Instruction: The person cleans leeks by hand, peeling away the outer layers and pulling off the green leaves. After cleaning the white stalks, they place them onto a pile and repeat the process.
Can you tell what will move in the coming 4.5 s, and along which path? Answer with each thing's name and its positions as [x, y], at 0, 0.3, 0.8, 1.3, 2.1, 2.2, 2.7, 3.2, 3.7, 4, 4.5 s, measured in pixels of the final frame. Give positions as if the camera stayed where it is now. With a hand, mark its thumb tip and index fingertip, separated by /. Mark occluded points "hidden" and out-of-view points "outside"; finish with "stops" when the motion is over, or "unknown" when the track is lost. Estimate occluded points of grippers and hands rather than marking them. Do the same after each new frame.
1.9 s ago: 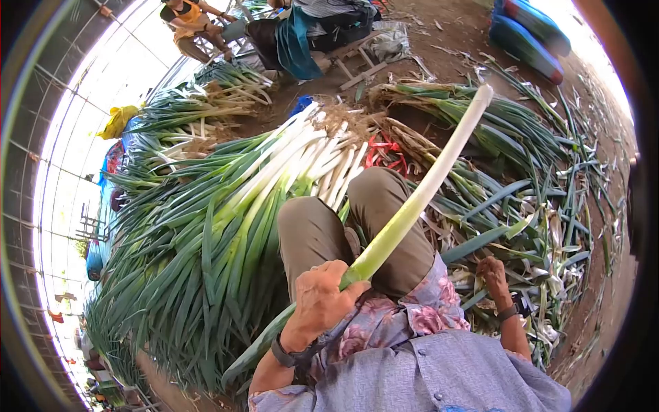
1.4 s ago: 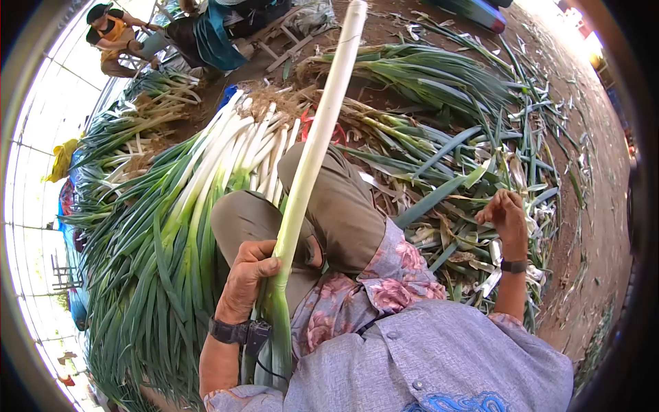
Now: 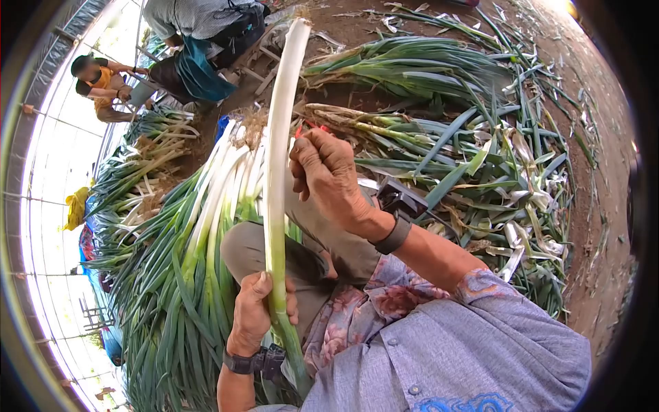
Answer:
long leek with pale white stalk: [274, 221] [278, 233] [300, 250] [294, 271] [249, 276] [249, 278] [254, 282] [266, 272] [274, 264] [277, 265] [297, 263]
left hand: [263, 270]/[290, 288] [263, 262]/[295, 282] [316, 296]/[320, 288] [295, 324]/[284, 322] [224, 346]/[217, 342] [223, 346]/[217, 343] [218, 353]/[212, 348] [227, 347]/[218, 340] [238, 344]/[230, 336] [237, 344]/[228, 337] [243, 327]/[237, 330]
right hand: [299, 140]/[298, 163] [299, 144]/[291, 162] [268, 177]/[276, 182] [306, 93]/[312, 100] [285, 148]/[278, 141] [293, 152]/[282, 150] [316, 153]/[297, 153] [333, 145]/[315, 146] [353, 144]/[328, 140] [354, 144]/[330, 144] [369, 144]/[351, 144]

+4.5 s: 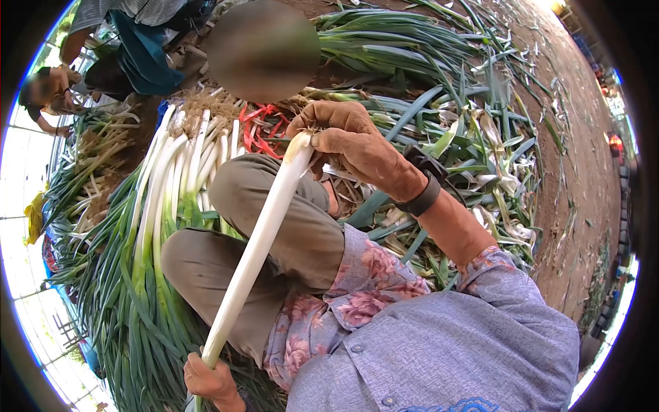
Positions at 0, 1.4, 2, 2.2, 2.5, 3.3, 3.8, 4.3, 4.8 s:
long leek with pale white stalk: [239, 288] [230, 327] [304, 267] [305, 267] [296, 270] [306, 270] [307, 270] [309, 266] [310, 265]
left hand: [199, 349]/[194, 354] [181, 349]/[176, 357] [274, 319]/[258, 300] [269, 321]/[254, 303] [250, 326]/[234, 320] [263, 330]/[256, 326] stops
right hand: [318, 139]/[294, 138] [360, 159]/[353, 157] [398, 121]/[388, 116] [402, 134]/[387, 120] [399, 141]/[388, 123] [405, 152]/[389, 137] [412, 148]/[393, 143] [414, 150]/[393, 147] [413, 154]/[395, 149]

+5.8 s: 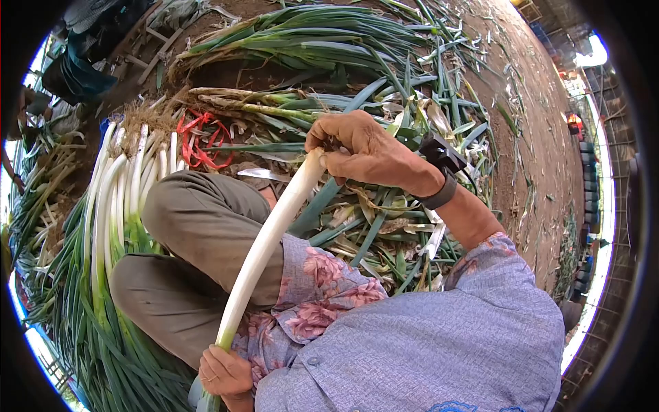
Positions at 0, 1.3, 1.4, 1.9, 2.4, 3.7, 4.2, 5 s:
long leek with pale white stalk: [243, 288] [250, 292] [250, 293] [239, 302] [195, 340] [91, 235] [87, 242] [87, 242]
leek with brown-spotted stalk: hidden hidden hidden hidden [274, 117] [274, 117] [251, 108] hidden
left hand: [219, 349]/[207, 344] [221, 349]/[211, 339] [222, 349]/[211, 338] [223, 349]/[208, 337] [189, 374]/[171, 367] [89, 250]/[82, 238] [115, 285]/[103, 275] [121, 312]/[101, 309]
right hand: [334, 156]/[315, 155] [334, 158]/[313, 164] [334, 166]/[310, 166] [310, 159]/[299, 158] [240, 138]/[268, 166] [315, 114]/[313, 103] [253, 116]/[257, 108] unknown

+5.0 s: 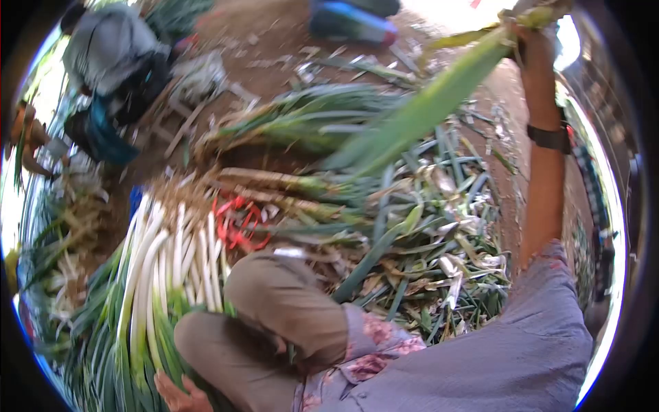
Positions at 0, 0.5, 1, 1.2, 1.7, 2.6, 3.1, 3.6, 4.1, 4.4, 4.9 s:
leek with brown-spotted stalk: [499, 43] [457, 203] [403, 267] [379, 267] [313, 318] [305, 293] [308, 303] [333, 305] [302, 311] [288, 316] [321, 309]
left hand: [182, 377]/[160, 374] [290, 411]/outside [362, 294]/[374, 260] [333, 301]/[344, 257] [313, 350]/[301, 311] [307, 320]/[300, 301] [311, 322]/[306, 309] [332, 332]/[330, 317] [300, 346]/[293, 336] [288, 344]/[279, 341] [310, 335]/[298, 330]
right hand: [506, 37]/[503, 27] [516, 176]/[504, 151] [422, 232]/[400, 237] [436, 221]/[422, 231] [474, 197]/[473, 199] [428, 247]/[417, 253] [445, 235]/[454, 218] [353, 302]/[342, 290] [497, 160]/[492, 154] [505, 156]/[500, 151] [335, 305]/[328, 282]

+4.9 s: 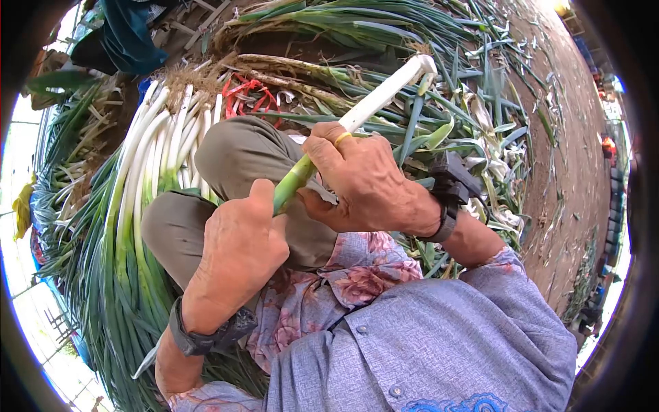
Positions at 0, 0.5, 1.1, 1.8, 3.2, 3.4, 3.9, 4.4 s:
leek with brown-spotted stalk: [293, 180] [304, 180] [322, 208] [343, 237] [315, 245] [323, 245] [291, 261] [188, 281]
left hand: [278, 217]/[263, 207] [284, 215]/[272, 205] [296, 228]/[288, 207] [307, 272]/[302, 247] [310, 302]/[314, 300] [317, 300]/[321, 299] [286, 311]/[299, 308] [179, 333]/[162, 322]
right hand: [317, 183]/[311, 146] [333, 176]/[324, 152] [423, 81]/[416, 82] [484, 121]/[488, 121] [394, 86]/[405, 85] [409, 81]/[414, 82] [456, 126]/[464, 113] [405, 205]/[409, 199]

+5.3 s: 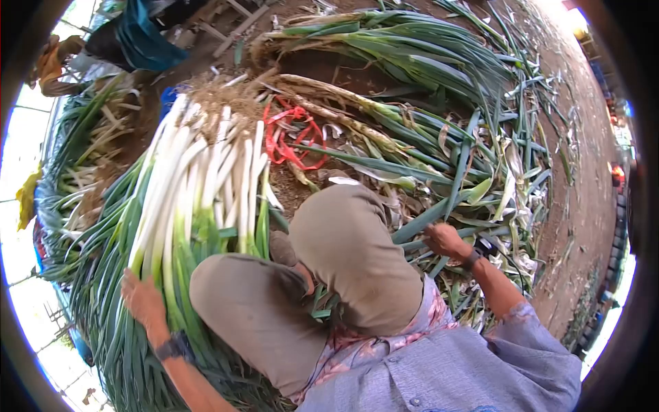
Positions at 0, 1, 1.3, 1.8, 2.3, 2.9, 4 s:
leek with dirty stalk and broad leaves: [386, 111] [412, 90] [589, 96] [584, 199] [512, 320] [501, 277] [474, 359]
left hand: [145, 278]/[124, 270] [223, 278]/[196, 252] [222, 295]/[197, 270] outside [467, 393]/[489, 387] [379, 388]/[377, 385] [471, 379]/[471, 360]
right hand: [425, 240]/[430, 234] [397, 92]/[400, 89] unknown

